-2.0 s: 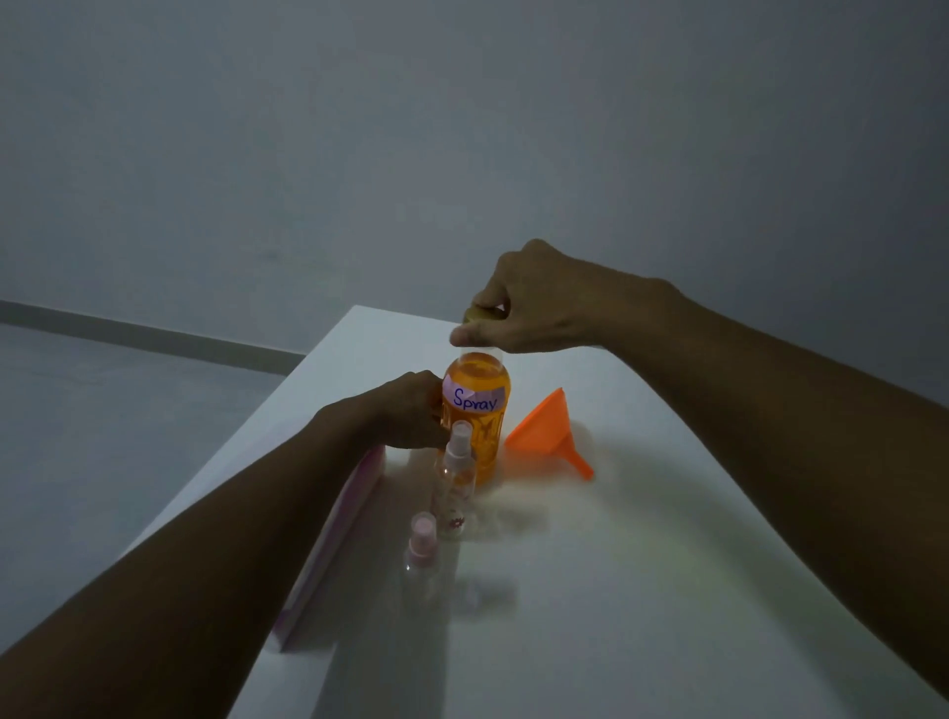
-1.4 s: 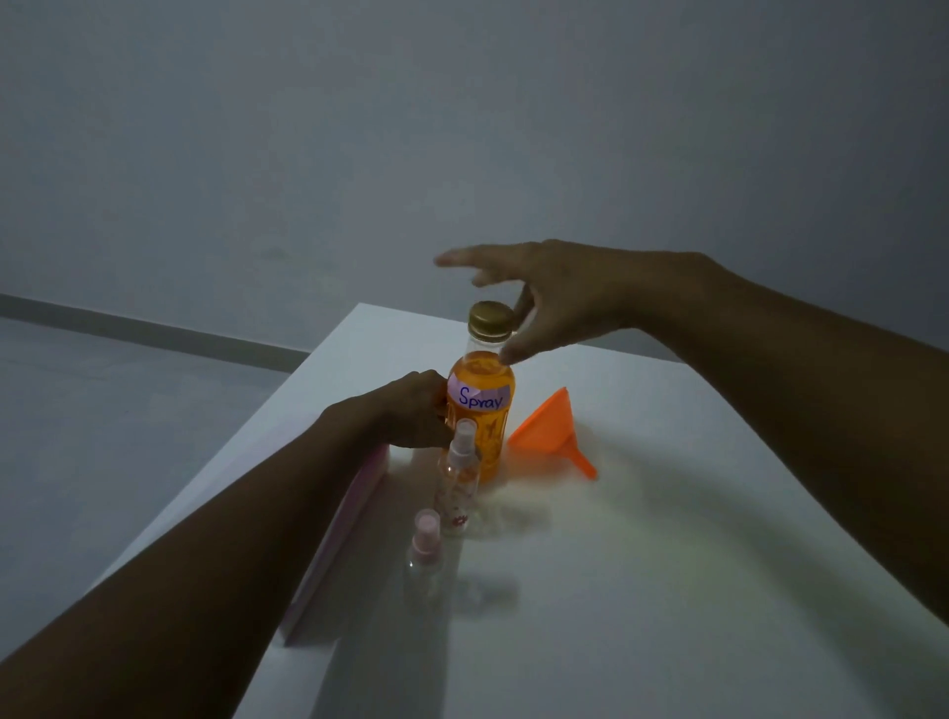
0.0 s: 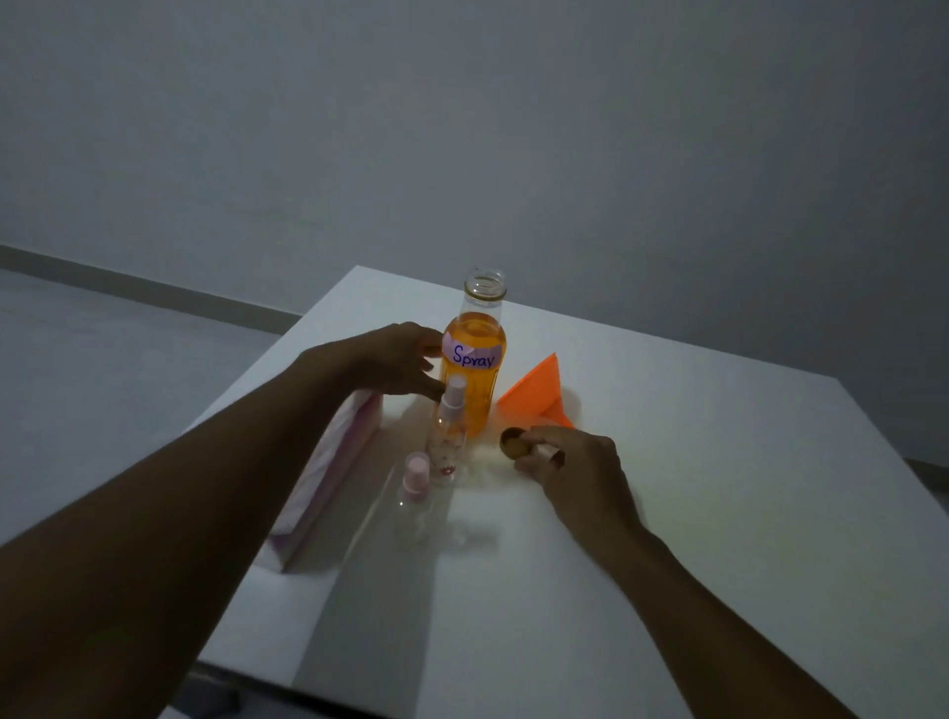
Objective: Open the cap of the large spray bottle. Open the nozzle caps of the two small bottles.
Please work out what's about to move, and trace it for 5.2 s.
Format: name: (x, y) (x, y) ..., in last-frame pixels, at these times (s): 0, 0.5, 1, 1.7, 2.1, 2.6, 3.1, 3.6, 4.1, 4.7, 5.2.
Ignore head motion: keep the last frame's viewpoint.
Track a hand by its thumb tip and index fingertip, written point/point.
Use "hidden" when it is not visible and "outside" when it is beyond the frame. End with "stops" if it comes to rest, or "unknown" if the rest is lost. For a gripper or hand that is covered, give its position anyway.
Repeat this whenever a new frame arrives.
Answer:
small clear bottle with red pattern: (446, 446) (445, 442) (585, 421) (696, 557) (694, 545) (692, 555) (701, 566) (743, 553) (940, 604) stops
pale pink spray nozzle with tube: (454, 394) (453, 396) (622, 381) (779, 577) (790, 565) (777, 570) (780, 586) (934, 603) outside outside outside
left hand: (451, 391)/(458, 359) (452, 454)/(444, 420) (610, 461)/(588, 387) (755, 599)/(735, 534) (749, 568)/(727, 530) (749, 584)/(722, 529) (759, 594)/(726, 536) (768, 587)/(738, 538) outside/(938, 575) (905, 663)/(856, 554) (595, 559)/(561, 512)
right hand: (521, 459)/(521, 436) (542, 521)/(535, 480) (607, 577)/(571, 545) (774, 565)/(758, 572) (774, 569)/(765, 515) (790, 541)/(754, 540) (770, 556)/(748, 553) (909, 605)/(911, 574) outside outside (707, 678)/(689, 596)

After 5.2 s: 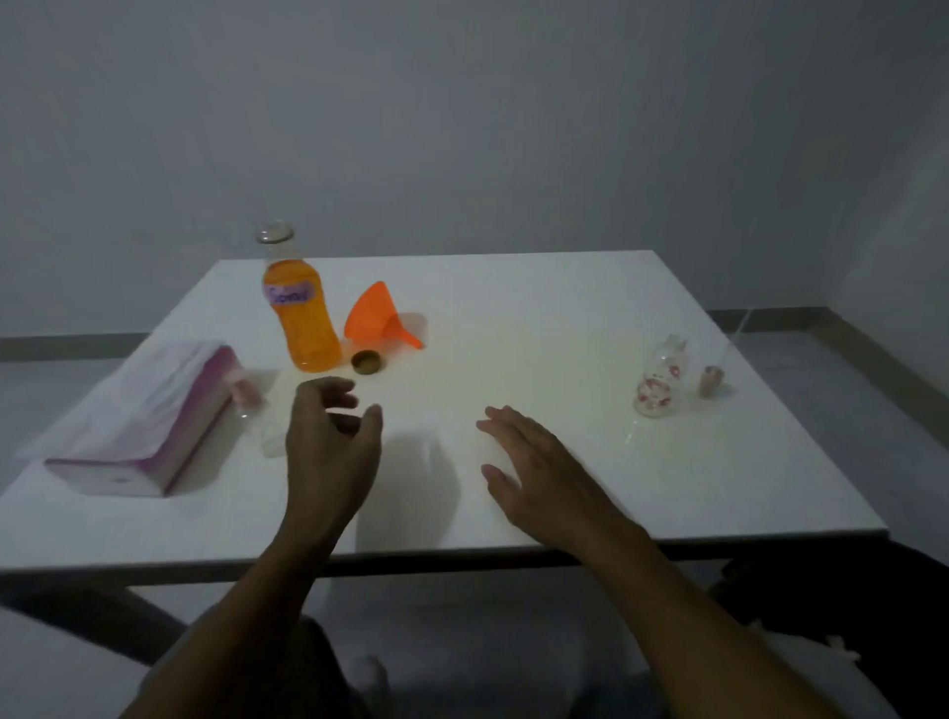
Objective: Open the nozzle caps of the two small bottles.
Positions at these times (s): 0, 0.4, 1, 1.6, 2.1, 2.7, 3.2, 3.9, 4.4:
small plain clear bottle: (265, 431) (265, 431) (408, 389) (435, 395) (449, 398) (458, 404) (459, 393) (475, 365) (526, 374)
pink spray nozzle with tube: (243, 391) (243, 391) (450, 376) (479, 376) (497, 383) (503, 392) (525, 371) (576, 346) (574, 364)
left hand: (380, 404)/(350, 379) (288, 427)/(226, 417) (430, 398)/(415, 366) (450, 395)/(450, 385) (465, 406)/(461, 382) (474, 411)/(468, 386) (474, 393)/(472, 395) (492, 379)/(479, 366) (535, 392)/(524, 374)
right hand: (490, 466)/(481, 421) (449, 449)/(457, 404) (443, 378)/(455, 364) (466, 396)/(470, 357) (490, 376)/(488, 378) (496, 384)/(496, 395) (517, 387)/(522, 365) (566, 345)/(574, 343) (574, 356)/(572, 363)

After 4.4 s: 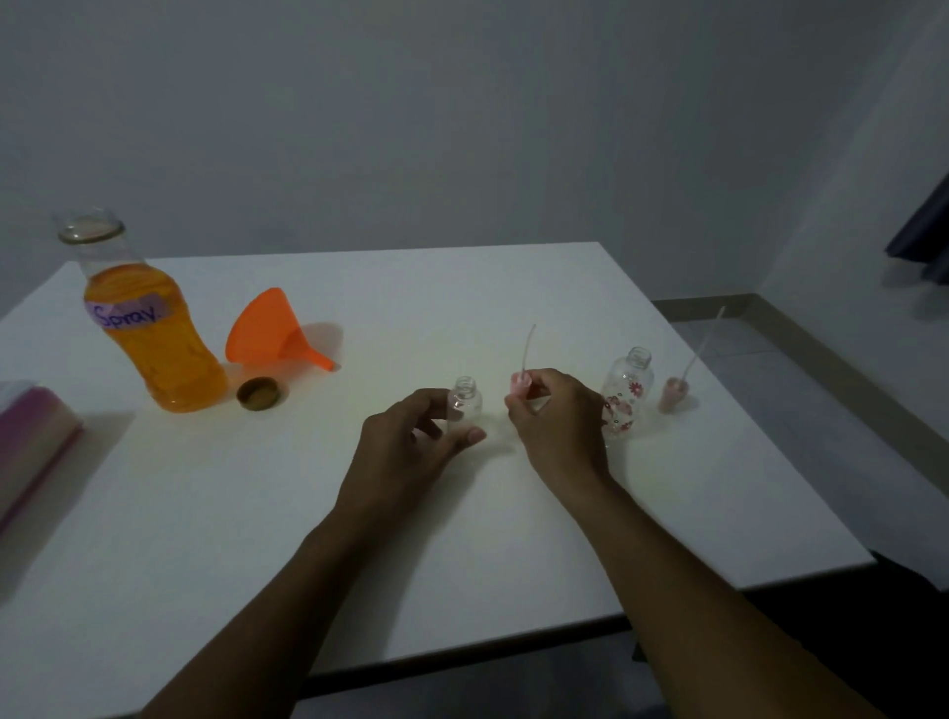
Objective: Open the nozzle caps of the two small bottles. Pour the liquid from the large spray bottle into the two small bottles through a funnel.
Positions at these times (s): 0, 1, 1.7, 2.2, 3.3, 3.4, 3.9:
large bottle labeled Spray: (145, 322) (145, 322) (144, 324) (151, 320) (323, 340) (328, 332) (316, 288)
orange funnel: (271, 334) (271, 334) (257, 327) (291, 272) (478, 322) stops
left hand: (476, 427)/(461, 404) (166, 386)/(135, 362) (177, 328)/(129, 310) (180, 334)/(141, 300) (343, 376)/(319, 322) (342, 372)/(320, 315) (314, 333)/(303, 262)
right hand: (522, 376)/(520, 383) (312, 516)/(296, 486) (225, 358)/(278, 279) (248, 308)/(341, 218) (448, 365)/(518, 274) (449, 369)/(516, 277) (453, 372)/(513, 276)

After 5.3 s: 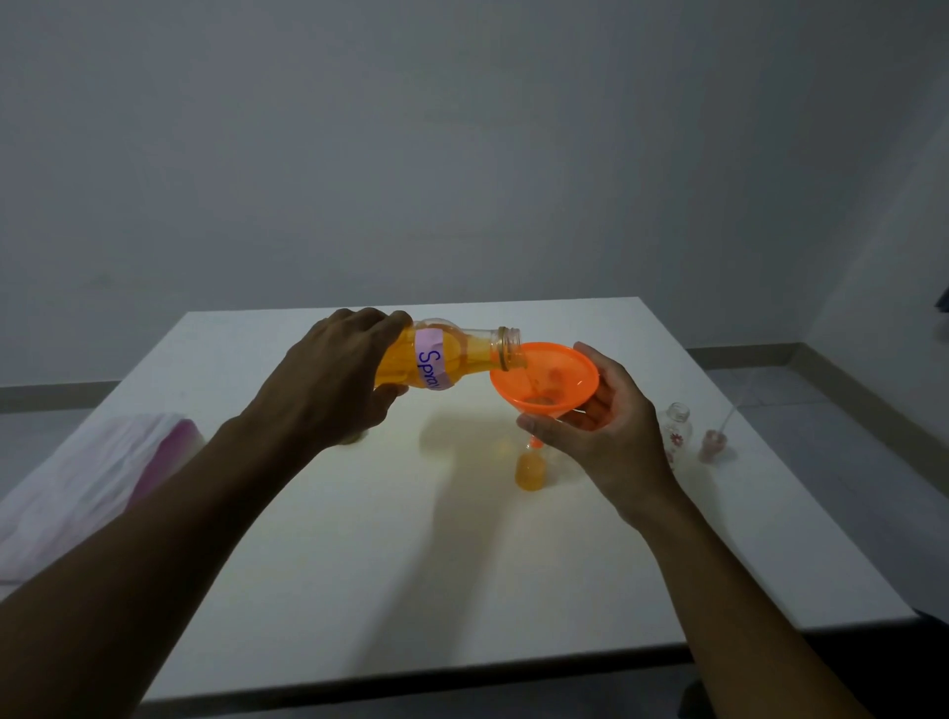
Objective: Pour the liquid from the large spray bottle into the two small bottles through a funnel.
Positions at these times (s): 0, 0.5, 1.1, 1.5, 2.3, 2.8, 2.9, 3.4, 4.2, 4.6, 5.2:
large bottle labeled Spray: (420, 357) (421, 354) (423, 354) (427, 355) (434, 357) (440, 362) (440, 362) (442, 359) (538, 335) (584, 334) (581, 327)
orange funnel: (544, 383) (544, 381) (544, 383) (543, 383) (545, 380) (548, 369) (547, 368) (552, 364) (731, 320) (719, 351) (698, 361)
left hand: (403, 391)/(404, 319) (403, 391)/(404, 318) (404, 388)/(405, 316) (409, 388)/(410, 314) (420, 393)/(417, 328) (446, 399)/(433, 354) (449, 399)/(432, 353) (452, 394)/(433, 348) (551, 368)/(529, 323) (593, 365)/(571, 318) (562, 359)/(569, 291)
right hand: (530, 417)/(575, 344) (530, 418)/(574, 343) (529, 418)/(575, 344) (530, 421)/(572, 344) (531, 413)/(577, 339) (537, 400)/(580, 328) (538, 399)/(578, 328) (543, 393)/(585, 322) (714, 345)/(773, 295) (696, 378)/(761, 321) (676, 393)/(738, 331)

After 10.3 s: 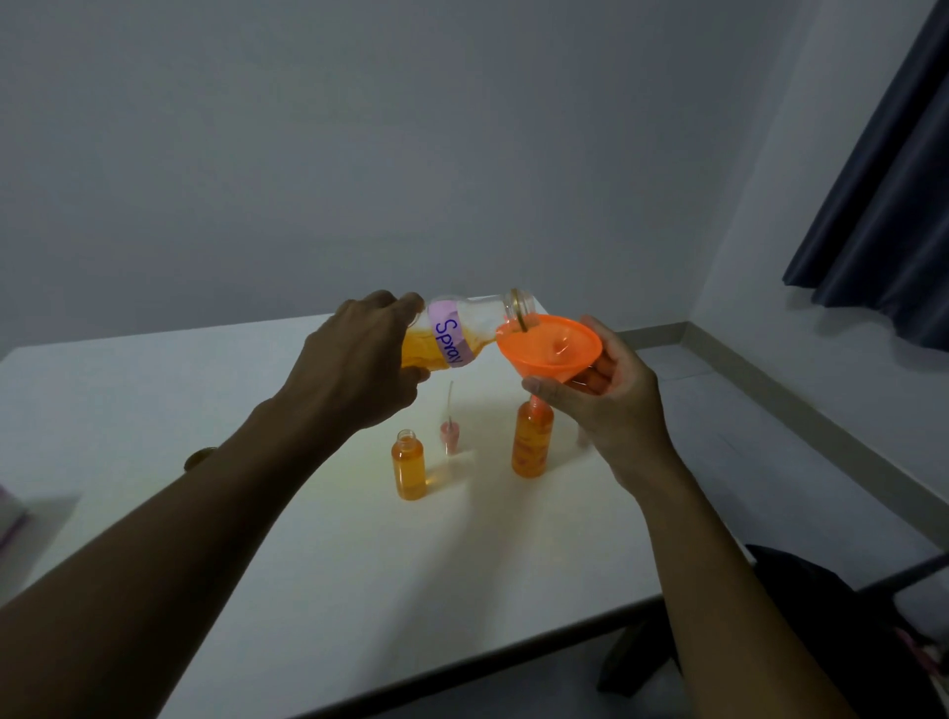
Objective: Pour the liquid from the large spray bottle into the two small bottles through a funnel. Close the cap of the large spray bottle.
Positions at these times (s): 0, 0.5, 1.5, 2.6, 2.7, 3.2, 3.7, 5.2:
large bottle labeled Spray: (440, 334) (435, 334) (367, 345) (91, 407) (91, 407) (95, 407) (95, 406) (109, 407)
gold bottle cap: (200, 460) (200, 460) (200, 460) (200, 460) (200, 460) (200, 460) (214, 463) (33, 326)
orange funnel: (549, 348) (547, 341) (542, 312) (174, 392) (175, 392) (139, 420) stops
left hand: (426, 374)/(424, 307) (436, 376)/(423, 321) (376, 379)/(352, 334) (118, 410)/(69, 389) (117, 414)/(67, 390) (119, 439)/(87, 417) (119, 440)/(88, 419) (127, 444)/(99, 423)
right hand: (531, 382)/(582, 317) (538, 370)/(584, 306) (525, 342)/(590, 279) (175, 411)/(234, 346) (179, 412)/(235, 347) (203, 426)/(239, 364) (181, 472)/(214, 443) (55, 328)/outside

